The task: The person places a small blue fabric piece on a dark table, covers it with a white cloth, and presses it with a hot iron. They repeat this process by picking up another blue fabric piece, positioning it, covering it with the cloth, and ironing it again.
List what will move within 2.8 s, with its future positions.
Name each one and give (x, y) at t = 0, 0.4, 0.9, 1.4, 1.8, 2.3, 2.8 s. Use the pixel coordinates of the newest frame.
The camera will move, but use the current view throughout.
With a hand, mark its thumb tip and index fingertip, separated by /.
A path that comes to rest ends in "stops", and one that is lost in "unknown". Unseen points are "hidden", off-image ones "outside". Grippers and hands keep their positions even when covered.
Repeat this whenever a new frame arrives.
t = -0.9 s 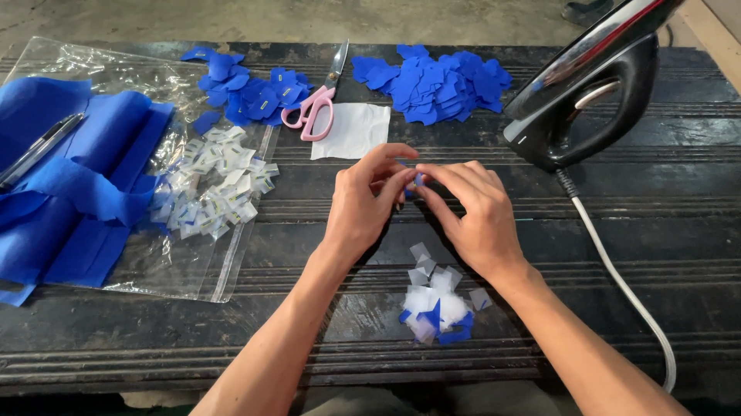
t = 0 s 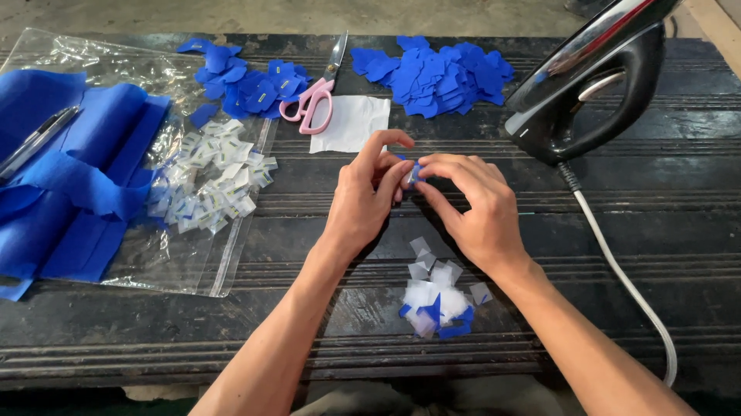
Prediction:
left hand: (406, 162)/(413, 144) (409, 167)/(411, 144) (401, 157)/(406, 147) (400, 190)/(397, 170) (399, 191)/(397, 169) (398, 188)/(397, 164) (397, 188)/(396, 163)
right hand: (416, 182)/(417, 170) (415, 187)/(414, 180) (420, 180)/(420, 167) (421, 172)/(415, 161) (410, 177)/(405, 164) (412, 175)/(405, 161) (412, 175)/(407, 158)

